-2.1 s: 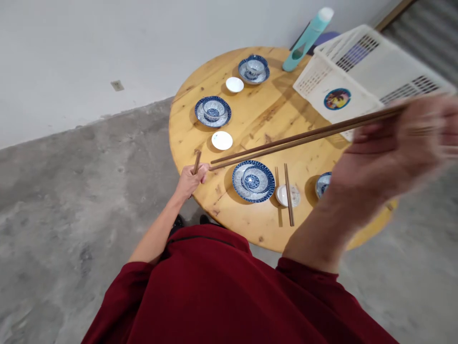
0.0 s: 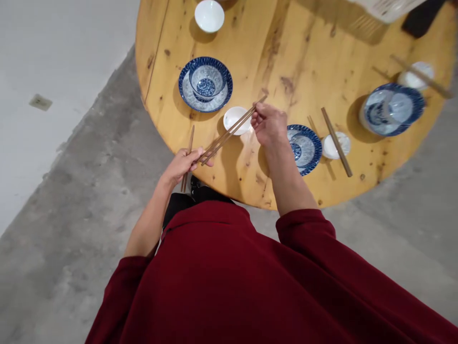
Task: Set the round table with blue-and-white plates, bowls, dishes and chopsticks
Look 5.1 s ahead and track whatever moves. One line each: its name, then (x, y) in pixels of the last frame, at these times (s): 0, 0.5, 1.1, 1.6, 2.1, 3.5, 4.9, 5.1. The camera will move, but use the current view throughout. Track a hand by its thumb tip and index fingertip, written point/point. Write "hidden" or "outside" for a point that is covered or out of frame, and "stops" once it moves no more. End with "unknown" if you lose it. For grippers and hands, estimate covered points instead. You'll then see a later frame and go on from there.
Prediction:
pair of brown wooden chopsticks: (230, 131) (232, 134) (232, 124) (233, 124) (232, 123) (231, 125) (235, 117) (229, 123)
pair of brown wooden chopsticks: (188, 159) (196, 143) (201, 137) (204, 140) (201, 138) (213, 132) (170, 94) (156, 84)
left hand: (206, 149)/(209, 162) (212, 143)/(210, 155) (211, 139)/(211, 147) (219, 138)/(218, 144) (218, 134)/(217, 140) (219, 136)/(213, 140) (188, 70)/(199, 94) (170, 52)/(193, 87)
right hand: (253, 100)/(253, 108) (253, 101)/(257, 107) (248, 96)/(251, 99) (248, 94)/(249, 97) (249, 92)/(252, 97) (248, 92)/(250, 98) (252, 81)/(247, 91) (195, 88)/(192, 96)

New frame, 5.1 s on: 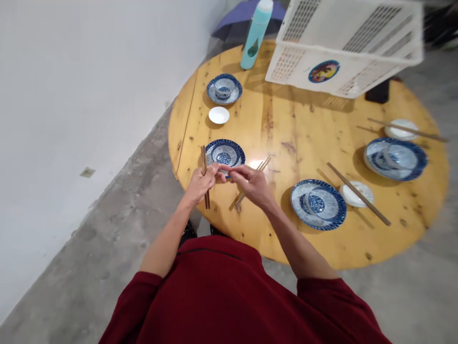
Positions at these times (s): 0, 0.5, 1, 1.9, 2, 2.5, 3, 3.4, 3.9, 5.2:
pair of brown wooden chopsticks: (205, 177) (205, 176) (200, 179) (184, 161) (179, 162) (166, 165) (190, 135) (191, 119) (201, 120) (221, 108)
left hand: (218, 162)/(230, 173) (213, 177)/(224, 181) (207, 184)/(217, 192) (174, 181)/(177, 191) (170, 183)/(172, 193) (156, 181)/(163, 191) (161, 143)/(170, 151) (174, 130)/(175, 139) (181, 128)/(180, 137) (200, 107)/(197, 112)
right hand: (231, 173)/(228, 176) (204, 190)/(202, 191) (201, 191)/(198, 189) (173, 172)/(178, 180) (167, 173)/(173, 181) (154, 171)/(161, 177) (179, 133)/(184, 139) (180, 118)/(181, 126) (201, 110)/(201, 117) (236, 106)/(234, 106)

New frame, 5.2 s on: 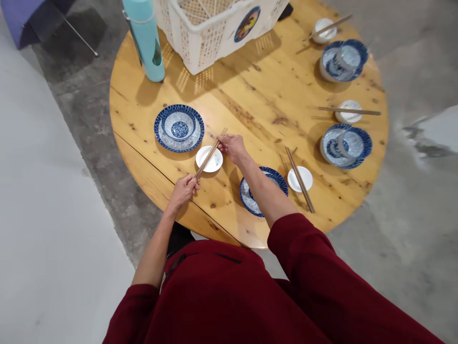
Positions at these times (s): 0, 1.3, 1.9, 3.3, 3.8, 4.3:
left hand: (198, 179)/(199, 185) (200, 175)/(198, 185) (167, 199)/(171, 204) (188, 252)/(190, 253) (199, 250)/(199, 250) (233, 255)/(232, 254)
right hand: (216, 137)/(218, 140) (217, 134)/(220, 138) (250, 184)/(244, 182) (231, 271)/(224, 264) (248, 275)/(238, 265) (301, 277)/(288, 267)

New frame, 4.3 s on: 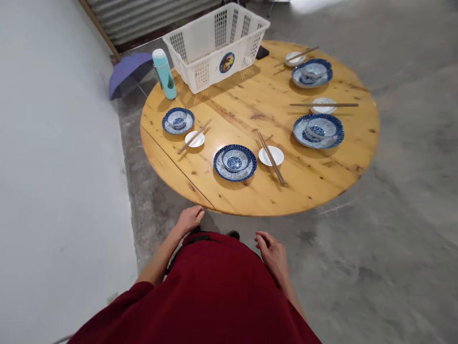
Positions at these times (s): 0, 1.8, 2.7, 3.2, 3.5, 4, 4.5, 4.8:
pair of brown wooden chopsticks: (271, 158) (271, 156) (295, 156) (380, 168) hidden hidden hidden hidden
pair of brown wooden chopsticks: (195, 137) (257, 158) (290, 151) (383, 166) (447, 190) (441, 162) (376, 119) (371, 107)
left hand: (202, 212)/(203, 215) (266, 162)/(263, 159) (310, 154)/(300, 169) (441, 172)/(404, 192) outside outside (445, 93)/(436, 115) (416, 79)/(406, 102)
right hand: (257, 236)/(253, 236) (284, 173)/(290, 172) (279, 188)/(276, 194) (372, 212)/(362, 221) (436, 233)/(420, 241) (437, 201)/(412, 202) (404, 145)/(385, 148) (408, 126)/(391, 135)

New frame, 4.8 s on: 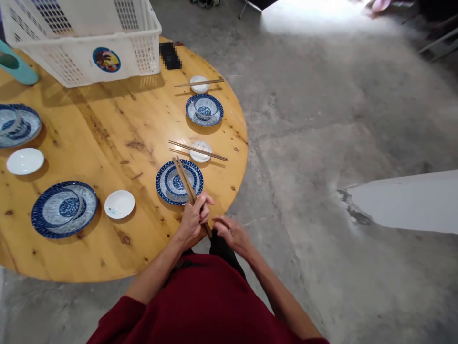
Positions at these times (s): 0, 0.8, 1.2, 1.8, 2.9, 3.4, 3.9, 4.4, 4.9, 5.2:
pair of brown wooden chopsticks: (192, 197) (209, 176) (210, 161) (223, 149) (224, 159) (230, 157) (289, 130) (294, 103) (254, 81) (240, 85)
pair of brown wooden chopsticks: (198, 150) (199, 153) (212, 149) (221, 148) hidden hidden hidden hidden hidden hidden
left hand: (208, 192)/(211, 205) (218, 163)/(222, 173) (218, 147)/(218, 156) (238, 140)/(234, 156) (250, 143)/(244, 163) (261, 137)/(252, 159) (330, 103)/(310, 129) (331, 74)/(320, 98) (261, 66)/(262, 86) (245, 70)/(249, 88)
right hand: (216, 222)/(210, 223) (221, 162)/(222, 162) (233, 168)/(233, 173) (235, 174)/(234, 179) (239, 183)/(235, 183) (251, 170)/(242, 176) (286, 131)/(276, 142) (293, 117)/(290, 119) (257, 78)/(250, 81) (219, 84)/(217, 81)

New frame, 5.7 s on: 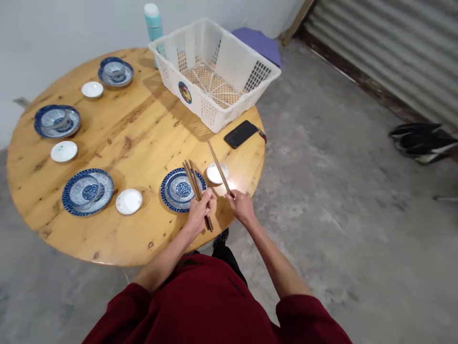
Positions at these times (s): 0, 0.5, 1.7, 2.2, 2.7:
pair of brown wooden chopsticks: (198, 195) (267, 189) (252, 149) (253, 143) (236, 131)
pair of brown wooden chopsticks: (220, 170) (261, 183) hidden hidden hidden
left hand: (213, 188)/(214, 199) (298, 188)/(280, 196) (272, 144)/(269, 154) (261, 136)/(259, 145) (255, 110)/(253, 131)
right hand: (227, 195)/(228, 199) (269, 213)/(263, 216) (256, 171)/(253, 170) unknown

